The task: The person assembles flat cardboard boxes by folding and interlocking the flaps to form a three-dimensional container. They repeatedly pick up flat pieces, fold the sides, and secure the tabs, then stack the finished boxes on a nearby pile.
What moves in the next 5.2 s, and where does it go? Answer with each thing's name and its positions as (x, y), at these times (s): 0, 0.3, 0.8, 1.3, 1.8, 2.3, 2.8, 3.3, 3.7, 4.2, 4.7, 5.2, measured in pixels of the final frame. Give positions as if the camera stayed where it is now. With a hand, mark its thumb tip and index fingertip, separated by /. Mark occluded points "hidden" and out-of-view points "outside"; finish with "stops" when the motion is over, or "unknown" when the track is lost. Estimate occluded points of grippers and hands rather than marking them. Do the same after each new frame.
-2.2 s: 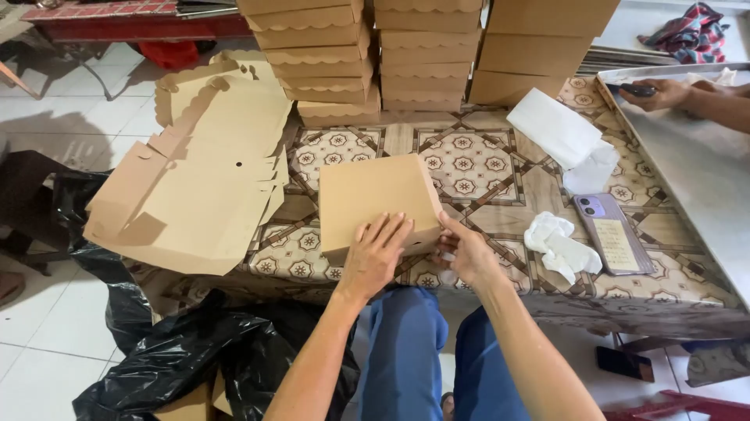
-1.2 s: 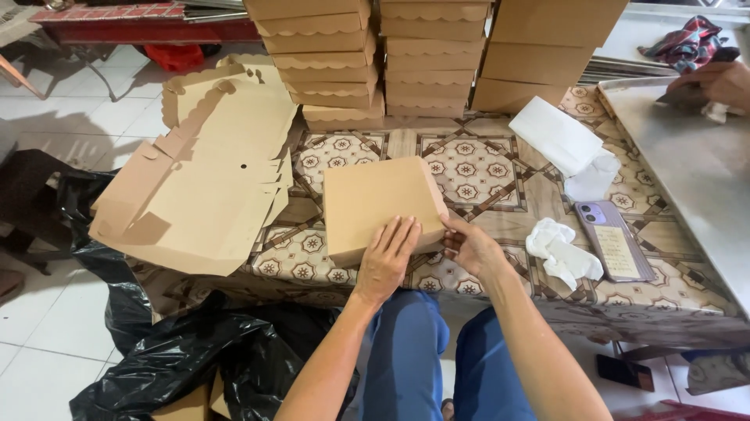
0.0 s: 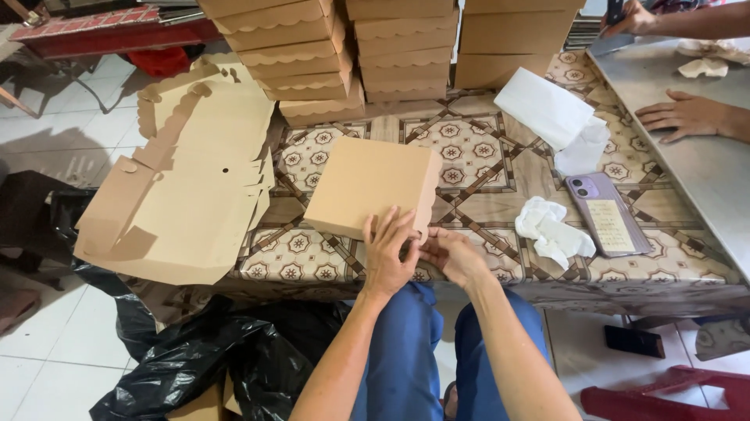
folded brown cardboard box: (373, 188) (374, 188) (379, 191) (380, 191) (379, 191) (378, 190) (378, 189) (373, 214) (374, 224) (372, 229) (369, 234) (358, 243)
left hand: (419, 240)/(417, 238) (411, 243)/(404, 228) (395, 247)/(392, 246) (396, 238)/(399, 240) (411, 232)/(409, 236) (421, 224)/(420, 215) (427, 212)/(429, 200) (442, 223)/(444, 217) (444, 215)/(444, 200) (441, 227)/(441, 216) (293, 227)/(299, 202) (297, 287)/(302, 271)
right hand: (424, 238)/(420, 232) (420, 232)/(415, 233) (423, 232)/(427, 231) (418, 231)/(427, 226) (425, 233)/(420, 230) (437, 214)/(431, 214) (437, 212)/(433, 205) (446, 219)/(451, 205) (453, 218)/(452, 205) (463, 215)/(453, 192) (459, 210)/(445, 172) (443, 262)/(409, 248)

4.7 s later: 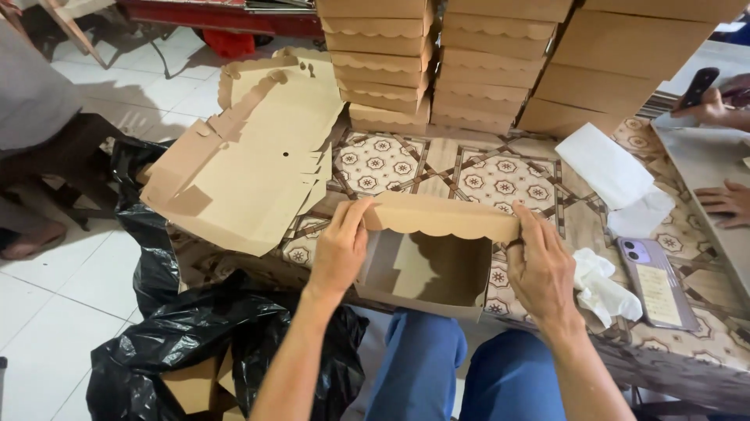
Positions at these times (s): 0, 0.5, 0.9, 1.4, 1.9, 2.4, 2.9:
folded brown cardboard box: (431, 246) (418, 251) (419, 259) (424, 246) (419, 245) (422, 235) (424, 235)
left hand: (359, 222)/(373, 200) (346, 280)/(357, 265) (347, 306)/(357, 267) (367, 297)/(363, 269) (479, 302)/(463, 269) (451, 313)/(457, 268) (371, 263)/(365, 252)
right hand: (523, 243)/(521, 204) (500, 289)/(470, 268) (500, 299)/(470, 277) (494, 297)/(463, 275) (486, 294)/(470, 274) (481, 306)/(466, 274) (477, 284)/(469, 268)

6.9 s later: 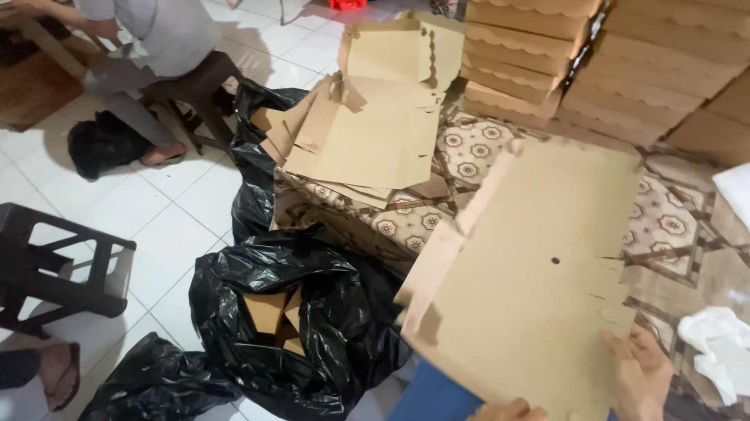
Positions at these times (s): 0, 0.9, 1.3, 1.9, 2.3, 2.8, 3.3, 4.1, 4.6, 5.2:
die-cut cardboard box blank with hole: (533, 275) (550, 223) (551, 225) (559, 222) (551, 226) (553, 225) (556, 223) (572, 217) (521, 230) (580, 232)
crumpled white tissue: (718, 349) (718, 349) (718, 349) (718, 349) (695, 326) (586, 310) (591, 311) (642, 270) (725, 236) outside
right hand: (607, 335)/(611, 326) (557, 342)/(545, 337) (558, 342)/(548, 331) (656, 335)/(660, 319) (713, 327)/(706, 313) (580, 315)/(570, 309) (579, 324)/(567, 314) (614, 295)/(611, 273) (683, 255)/(687, 232) (735, 364)/(722, 358)

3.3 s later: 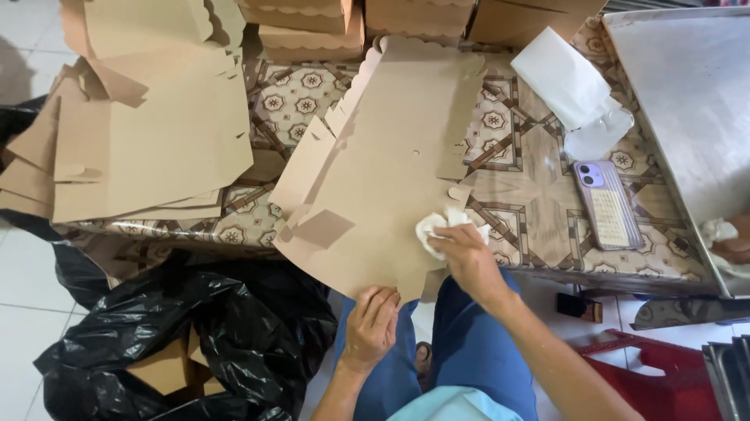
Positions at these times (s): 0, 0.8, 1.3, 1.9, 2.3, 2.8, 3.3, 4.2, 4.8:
die-cut cardboard box blank with hole: (384, 161) (392, 152) (375, 169) (400, 168) (392, 174) (391, 181) (391, 177) (398, 169) (399, 162)
crumpled white tissue: (446, 230) (481, 166) (528, 111) (569, 197) (574, 220) stops
left hand: (398, 303)/(398, 295) (352, 279)/(351, 276) (329, 289)/(329, 282) (414, 287)/(414, 289) (405, 286)/(404, 290) (366, 268)/(358, 279) (358, 266)/(350, 278) (367, 276)/(371, 273) (365, 267)/(374, 267)
right hand: (443, 245)/(430, 240) (470, 196)/(462, 177) (508, 138)/(505, 115) (560, 218)/(551, 217) (447, 285)/(441, 281) (390, 283)/(383, 290) (376, 282)/(365, 286) (388, 282)/(374, 277) (384, 276)/(378, 282)

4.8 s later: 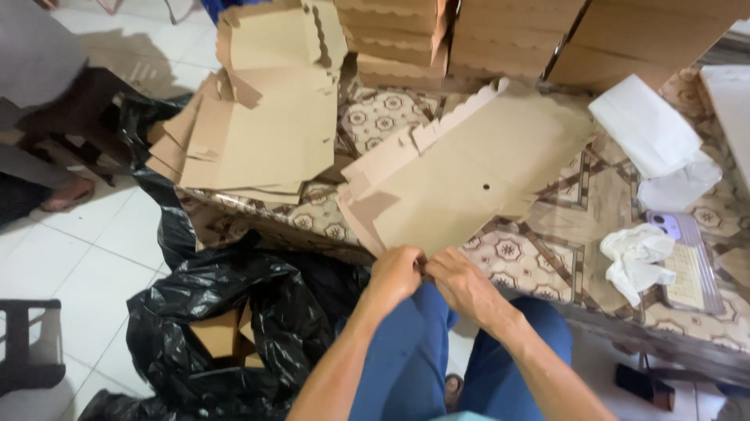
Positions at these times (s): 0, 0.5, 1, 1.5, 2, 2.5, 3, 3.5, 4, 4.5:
die-cut cardboard box blank with hole: (464, 175) (458, 181) (459, 180) (447, 185) (447, 186) (442, 187) (444, 186) (447, 180) stops
left hand: (417, 266)/(424, 268) (439, 286)/(423, 266) (488, 248)/(492, 226) (504, 236)/(489, 219) (520, 215)/(506, 216) (520, 219)/(515, 216) (495, 204)/(503, 206) (478, 220)/(482, 213) (469, 226)/(470, 223) (473, 234)/(479, 236)
right hand: (433, 274)/(426, 279) (507, 255)/(498, 233) (527, 227)/(521, 210) (506, 217)/(498, 209) (514, 239)/(513, 226) (498, 245)/(495, 238) (497, 239)/(495, 230) (503, 238)/(490, 238) (489, 232)/(480, 234) (489, 232)/(483, 232)

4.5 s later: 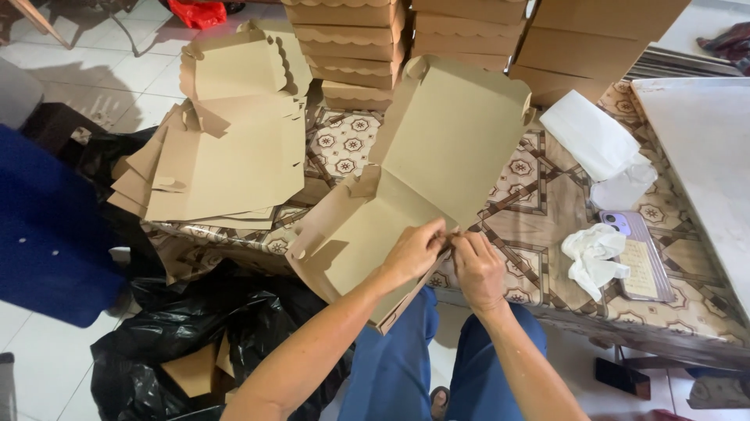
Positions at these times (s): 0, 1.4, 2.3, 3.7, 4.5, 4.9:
die-cut cardboard box blank with hole: (410, 193) (432, 204) (422, 222) (377, 218) (377, 208) (378, 208)
left hand: (442, 245)/(448, 245) (457, 269)/(460, 268) (369, 233)/(342, 211) (395, 311)/(378, 323) (477, 270)/(476, 274) (475, 269)/(481, 269)
right hand: (457, 242)/(452, 242) (470, 263)/(468, 268) (483, 226)/(470, 219) (485, 290)/(482, 285) (503, 285)/(496, 282) (505, 279)/(502, 274)

